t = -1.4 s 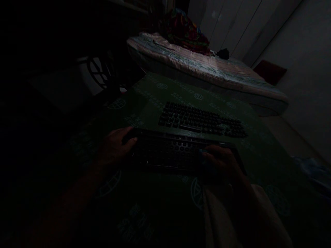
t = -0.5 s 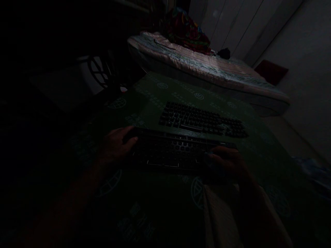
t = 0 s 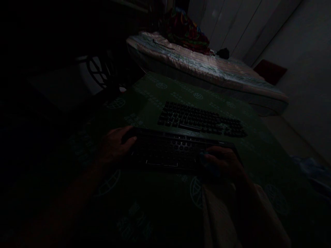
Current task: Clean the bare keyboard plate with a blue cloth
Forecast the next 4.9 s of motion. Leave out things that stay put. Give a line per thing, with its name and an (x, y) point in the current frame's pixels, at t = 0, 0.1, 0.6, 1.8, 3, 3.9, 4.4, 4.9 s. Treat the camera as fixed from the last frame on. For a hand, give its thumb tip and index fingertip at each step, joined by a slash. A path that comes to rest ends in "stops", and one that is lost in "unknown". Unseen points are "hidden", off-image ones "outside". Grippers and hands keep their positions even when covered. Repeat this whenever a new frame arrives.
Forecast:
blue cloth: (208, 162) (208, 162) (208, 163) (202, 161) (200, 157) (199, 152) (198, 155) (195, 152)
right hand: (204, 155)/(204, 156) (204, 155)/(205, 156) (204, 157)/(203, 158) (199, 156)/(196, 155) (200, 152)/(198, 153) (198, 143)/(197, 145) (197, 145)/(196, 148) (194, 144)/(193, 144)

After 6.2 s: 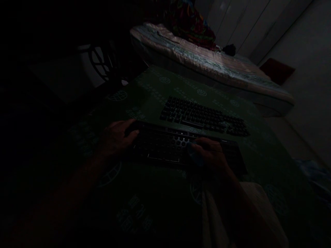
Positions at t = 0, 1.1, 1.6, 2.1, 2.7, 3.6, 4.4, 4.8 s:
blue cloth: (194, 155) (192, 157) (198, 160) (197, 160) (196, 163) (198, 167) (204, 165) (207, 165)
right hand: (192, 145)/(192, 147) (189, 146)/(189, 149) (193, 150)/(194, 150) (195, 149)/(195, 150) (192, 153)/(193, 156) (192, 160)/(193, 161) (198, 159)/(198, 159) (203, 159)/(203, 158)

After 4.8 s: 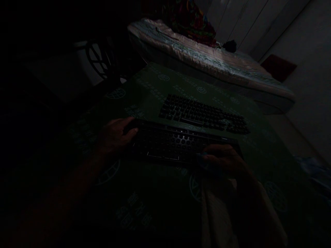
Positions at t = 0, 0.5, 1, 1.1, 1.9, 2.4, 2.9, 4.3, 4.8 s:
blue cloth: (207, 163) (211, 161) (205, 159) (208, 158) (211, 162) (212, 166) (211, 165) (209, 149) (172, 143)
left hand: (136, 128)/(134, 119) (136, 128)/(134, 119) (136, 128)/(134, 118) (137, 128)/(134, 119) (136, 128)/(134, 118) (136, 128)/(134, 119) (136, 129)/(135, 119) (135, 129)/(135, 119) (134, 135)/(136, 123)
right hand: (203, 157)/(203, 156) (207, 154)/(207, 153) (203, 152)/(203, 150) (204, 152)/(205, 150) (207, 156)/(207, 156) (207, 159)/(207, 159) (206, 157)/(206, 156) (210, 138)/(209, 138) (168, 137)/(169, 138)

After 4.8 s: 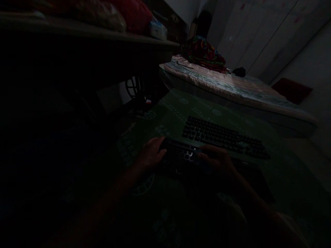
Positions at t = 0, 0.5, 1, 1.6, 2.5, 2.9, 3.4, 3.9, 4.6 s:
blue cloth: (201, 161) (167, 154) (167, 154) (165, 155) (161, 154) (165, 158) stops
left hand: (165, 150)/(165, 139) (160, 160)/(164, 147) (162, 161)/(164, 150) (161, 162)/(164, 148) (159, 165)/(161, 152) (161, 166)/(160, 154) (161, 166)/(161, 150) (163, 166)/(161, 154) (162, 166)/(160, 155)
right hand: (198, 155)/(197, 155) (166, 150)/(165, 149) (166, 151)/(165, 151) (163, 150)/(163, 150) (158, 152)/(158, 153) (161, 152)/(163, 153) (163, 154)/(164, 154) (167, 155)/(169, 153) (165, 157)/(166, 156)

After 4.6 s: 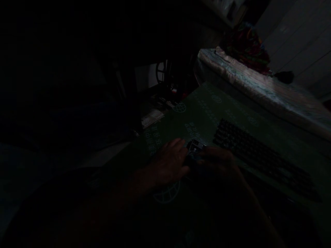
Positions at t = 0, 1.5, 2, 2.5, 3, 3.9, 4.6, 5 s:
blue cloth: (199, 165) (205, 162) (210, 160) (205, 161) (211, 166) (210, 168) (201, 172) (197, 170)
left hand: (188, 169)/(187, 154) (190, 169)/(187, 153) (190, 169)/(187, 154) (189, 169)/(187, 153) (189, 169)/(187, 153) (190, 169)/(187, 153) (186, 177)/(188, 152) (184, 178)/(188, 152)
right hand: (200, 163)/(199, 160) (208, 159)/(208, 159) (206, 155)/(206, 155) (209, 157)/(208, 156) (210, 160)/(210, 159) (207, 164)/(207, 162) (203, 168)/(201, 167) (198, 167)/(196, 164)

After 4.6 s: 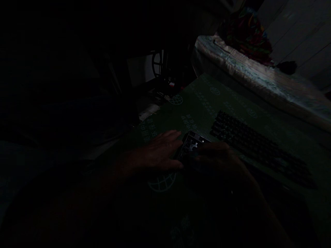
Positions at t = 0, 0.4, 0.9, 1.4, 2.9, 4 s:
blue cloth: (196, 162) (192, 160) (197, 163) (192, 161) (196, 175) (205, 172)
right hand: (198, 158)/(196, 157) (192, 157)/(190, 155) (195, 158)/(193, 156) (190, 160)/(189, 157) (196, 172)/(193, 170) (203, 170)/(202, 170)

